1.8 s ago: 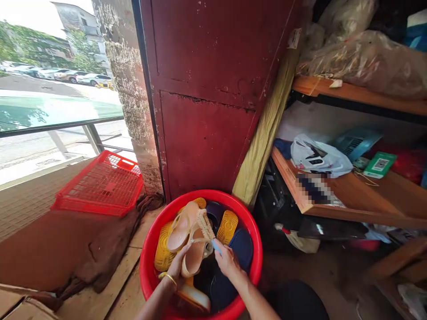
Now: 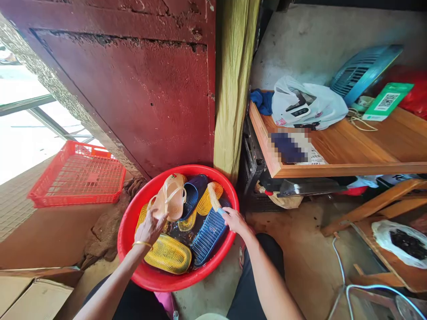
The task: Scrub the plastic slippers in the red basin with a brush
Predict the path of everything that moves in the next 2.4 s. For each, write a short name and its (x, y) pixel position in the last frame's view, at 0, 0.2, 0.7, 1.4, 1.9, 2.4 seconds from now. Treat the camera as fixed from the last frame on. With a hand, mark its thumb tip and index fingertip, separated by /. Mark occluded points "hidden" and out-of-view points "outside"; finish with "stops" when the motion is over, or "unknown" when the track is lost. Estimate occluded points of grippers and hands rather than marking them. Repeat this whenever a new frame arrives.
scrub brush with blue handle: (216, 200) (213, 201) (215, 200) (219, 199) (218, 199) (199, 215)
yellow slipper with navy insole: (167, 254) (167, 254) (177, 251) (200, 232) (193, 228) (189, 229)
right hand: (223, 214)/(219, 213) (222, 216)/(218, 214) (224, 215)/(220, 212) (223, 211)/(223, 209) (224, 212)/(223, 208) (215, 234)/(209, 222)

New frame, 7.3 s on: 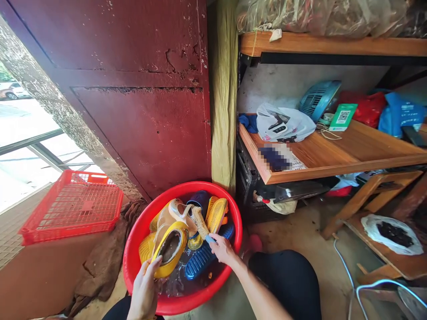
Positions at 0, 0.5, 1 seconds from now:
scrub brush with blue handle: (202, 226) (210, 218) (198, 235)
yellow slipper with green insole: (170, 249) (190, 232) hidden
left hand: (162, 258)/(161, 259) (189, 249)/(185, 240) unknown
right hand: (211, 244)/(208, 237) (216, 235)/(213, 231) (211, 260)/(204, 248)

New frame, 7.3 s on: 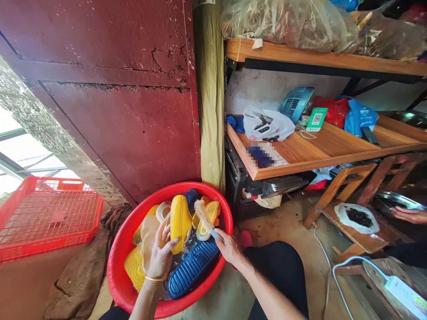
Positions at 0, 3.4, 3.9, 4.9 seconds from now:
yellow slipper with green insole: (180, 222) (155, 250) (199, 226) (193, 242)
left hand: (177, 237)/(166, 220) (154, 247)/(147, 242) (204, 224)/(195, 217) (190, 248)/(191, 246)

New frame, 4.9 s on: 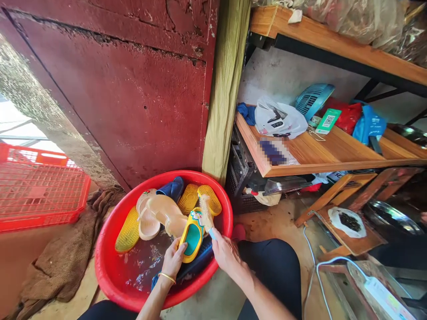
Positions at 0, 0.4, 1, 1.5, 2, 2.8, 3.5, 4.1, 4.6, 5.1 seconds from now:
scrub brush with blue handle: (207, 217) (210, 223) (215, 217) (202, 249) (195, 241) (200, 217) (195, 217) (195, 215) (199, 212) (200, 213)
yellow slipper with green insole: (193, 236) (193, 237) (195, 235) (184, 216) (184, 220) (191, 227) (186, 229) (188, 240) stops
yellow slipper with green dinosaur: (128, 230) (128, 230) (128, 230) (128, 230) (128, 230) (128, 230) (128, 230) (133, 222) (139, 231) (143, 238)
left hand: (190, 243)/(190, 239) (194, 243)/(191, 239) (188, 236)/(191, 235) (189, 233)/(185, 221) (184, 234)/(179, 222) (190, 245)/(184, 233) (188, 244)/(181, 248) (144, 242)/(131, 227) (145, 243)/(140, 229) (133, 241)/(133, 236)
right hand: (216, 242)/(212, 229) (218, 251)/(214, 236) (222, 240)/(219, 229) (223, 286)/(212, 264) (208, 262)/(198, 254) (210, 238)/(205, 229) (208, 240)/(203, 228) (206, 238)/(202, 226) (208, 235)/(205, 224) (209, 233)/(205, 223)

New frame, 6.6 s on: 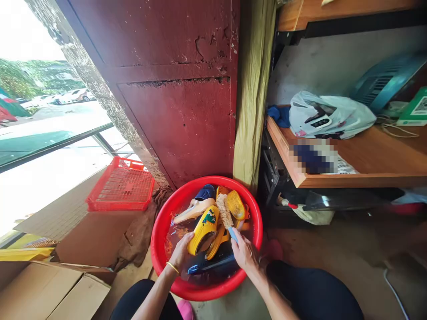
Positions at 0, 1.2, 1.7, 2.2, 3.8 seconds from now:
scrub brush with blue handle: (226, 216) (227, 216) (216, 209) (216, 210) (213, 256)
right hand: (237, 241)/(234, 229) (236, 240)/(233, 228) (225, 232)/(221, 225) (224, 231)/(220, 225) (235, 280)/(223, 272)

